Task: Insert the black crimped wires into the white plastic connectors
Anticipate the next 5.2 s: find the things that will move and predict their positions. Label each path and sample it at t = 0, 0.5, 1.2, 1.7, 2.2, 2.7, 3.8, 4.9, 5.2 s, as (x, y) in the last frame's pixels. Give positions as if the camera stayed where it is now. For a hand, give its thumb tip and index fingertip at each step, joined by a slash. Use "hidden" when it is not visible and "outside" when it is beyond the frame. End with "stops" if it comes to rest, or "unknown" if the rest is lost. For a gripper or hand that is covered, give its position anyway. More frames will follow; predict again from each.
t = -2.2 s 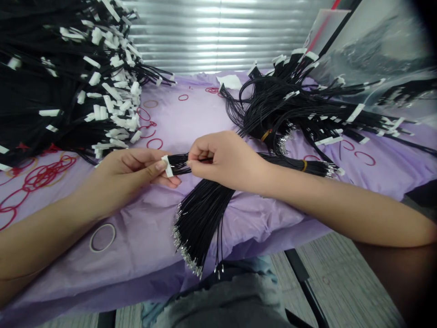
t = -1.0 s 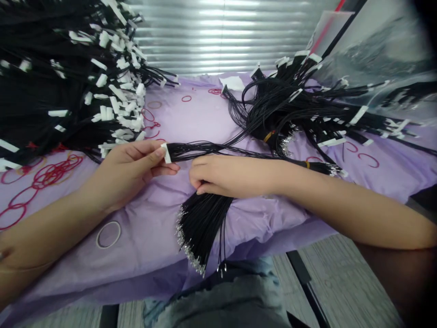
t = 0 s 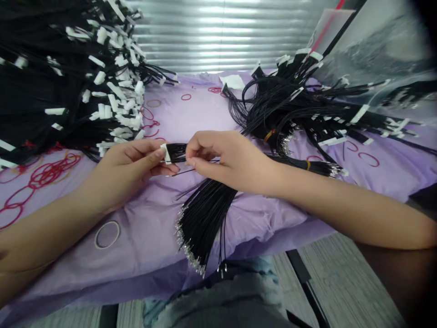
black wire harness with white connector: (178, 151) (181, 153) (177, 150) (194, 149) (179, 151) (181, 155) stops
single black crimped wire: (187, 169) (190, 156) hidden hidden hidden hidden hidden hidden hidden
left hand: (171, 152)/(177, 152) (171, 154)/(178, 158) (174, 151)/(178, 153) (170, 150)/(172, 152) (172, 152)/(176, 154) (173, 155)/(180, 160) (173, 157)/(181, 162) (175, 158)/(181, 160) (175, 160)/(180, 160)
right hand: (194, 161)/(191, 166) (199, 153)/(198, 159) (190, 158)/(186, 156) (194, 193)/(198, 193) (196, 160)/(198, 166) (197, 159)/(197, 164) (197, 159)/(197, 165) (195, 159)/(194, 164) (192, 162)/(193, 169)

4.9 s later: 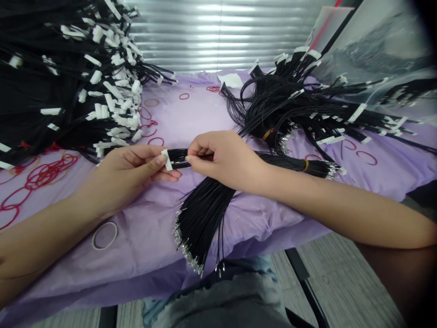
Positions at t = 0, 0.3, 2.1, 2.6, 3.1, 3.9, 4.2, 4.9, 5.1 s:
black wire harness with white connector: (178, 157) (178, 158) (207, 143) (231, 51) hidden hidden hidden hidden hidden
left hand: (173, 158)/(178, 160) (173, 161)/(177, 160) (159, 154)/(155, 143) (179, 184)/(197, 155) (196, 238)/(215, 195) (94, 112)/(84, 102) (73, 113)/(74, 116) (28, 84)/(49, 89) (19, 67)/outside
right hand: (192, 159)/(192, 164) (190, 162)/(191, 169) (243, 135)/(222, 123) outside/(261, 9) (330, 73)/(338, 74) (265, 115)/(250, 89) (217, 150)/(209, 140) (204, 161)/(200, 158) (202, 169)/(199, 168)

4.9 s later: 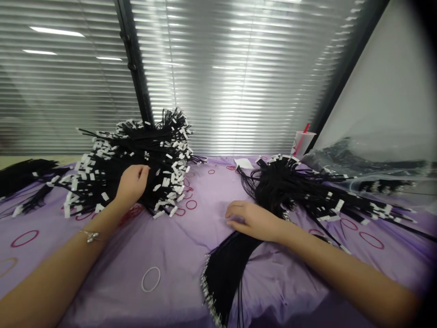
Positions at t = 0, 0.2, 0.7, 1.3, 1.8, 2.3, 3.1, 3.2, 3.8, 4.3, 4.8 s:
small bunch of black harnesses with white connectors: hidden hidden hidden (129, 131) hidden hidden (213, 183) stops
black wire harness with white connector: hidden hidden hidden hidden hidden hidden hidden hidden (223, 232) (244, 208) (230, 198)
left hand: (147, 171)/(150, 171) (143, 162)/(144, 147) (151, 157)/(148, 155) (132, 133)/(134, 134) unknown
right hand: (229, 223)/(226, 221) (228, 229)/(224, 229) (228, 243)/(225, 242) (228, 246)/(225, 244) (228, 247)/(224, 244) (228, 246)/(222, 244) (228, 244)/(221, 237) (231, 227)/(222, 201) (245, 201)/(233, 192) (258, 183)/(253, 173) (252, 191)/(247, 180)

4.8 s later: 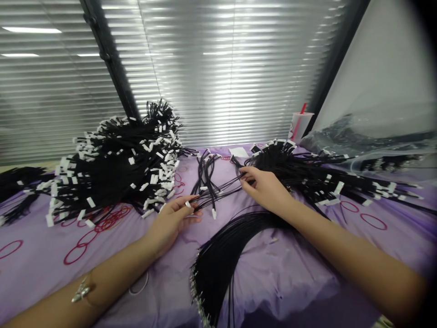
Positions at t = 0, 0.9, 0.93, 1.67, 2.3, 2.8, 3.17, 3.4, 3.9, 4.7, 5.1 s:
black wire harness with white connector: (220, 190) (225, 187) (224, 187) (229, 186) (230, 186) (230, 186) (230, 186) (230, 186) (230, 187) (233, 192) (232, 193)
single black crimped wire: hidden hidden hidden hidden hidden hidden hidden hidden (201, 225) (207, 218) (207, 220)
left hand: (197, 205)/(198, 197) (197, 201)/(199, 202) (198, 202)/(198, 203) (201, 204)/(199, 203) (200, 203)/(197, 202) (200, 202)/(197, 201) (200, 203)/(198, 201) (200, 203)/(198, 202) (202, 205)/(199, 202) (199, 225)/(200, 223) (199, 227)/(202, 225)
right hand: (243, 181)/(238, 170) (221, 246)/(216, 245) (221, 246)/(217, 246) (208, 244)/(207, 245) (205, 236)/(203, 238) (205, 264)/(198, 247) (207, 257)/(204, 253) (207, 256)/(207, 254) (207, 225)/(201, 227) (212, 218)/(212, 222) (213, 220)/(217, 226)

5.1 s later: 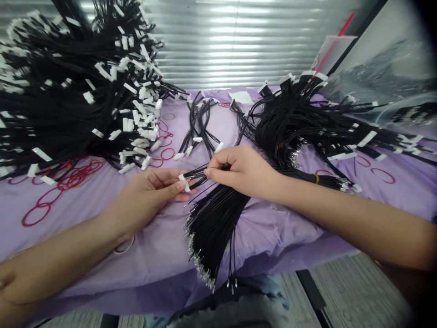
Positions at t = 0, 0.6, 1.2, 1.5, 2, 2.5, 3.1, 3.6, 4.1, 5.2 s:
black wire harness with white connector: (238, 141) (238, 143) (238, 144) (237, 145) (236, 148) (235, 152) (238, 151) (231, 149) (234, 146) (243, 141)
single black crimped wire: (202, 175) (202, 177) (201, 179) (199, 181) (196, 184) (195, 185) (194, 184) hidden hidden hidden
single black crimped wire: hidden hidden hidden hidden hidden hidden hidden hidden (197, 185) (202, 174)
left hand: (192, 183)/(196, 181) (192, 184)/(196, 182) (194, 185)/(198, 183) (194, 186)/(199, 185) (196, 188)/(201, 187) (196, 191)/(201, 183) (200, 190)/(203, 187) (184, 168)/(185, 163) (187, 172)/(187, 165) (192, 178)/(193, 173)
right hand: (210, 175)/(216, 182) (210, 177)/(216, 185) (208, 180)/(211, 187) (206, 180)/(208, 187) (202, 183)/(203, 190) (198, 183)/(202, 191) (195, 183)/(198, 187) (206, 208)/(205, 206) (201, 185)/(194, 187) (208, 175)/(208, 179)

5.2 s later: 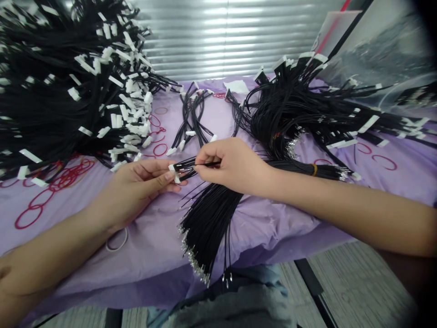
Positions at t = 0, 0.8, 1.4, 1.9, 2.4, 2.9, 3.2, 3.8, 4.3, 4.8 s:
black wire harness with white connector: (234, 133) (233, 133) (234, 136) (233, 138) (229, 143) (228, 143) (229, 141) (231, 137) (235, 135) (232, 139)
single black crimped wire: (193, 169) (192, 171) (190, 174) (189, 177) (186, 180) (185, 183) (188, 178) (185, 175) (191, 175) (188, 180)
left hand: (182, 174)/(184, 169) (183, 176)/(186, 173) (185, 177)/(188, 177) (186, 181)/(191, 174) (185, 184)/(191, 174) (188, 185)/(195, 177) (186, 181)/(191, 175) (187, 179)/(191, 174) (184, 174)/(187, 168) (187, 180)/(191, 174)
right hand: (199, 170)/(200, 174) (198, 173)/(199, 178) (196, 171)/(195, 176) (194, 175)/(193, 180) (190, 180)/(190, 183) (187, 184)/(191, 186) (192, 180)/(191, 180) (186, 174)/(187, 178) (199, 175)/(196, 178) (195, 179)/(199, 185)

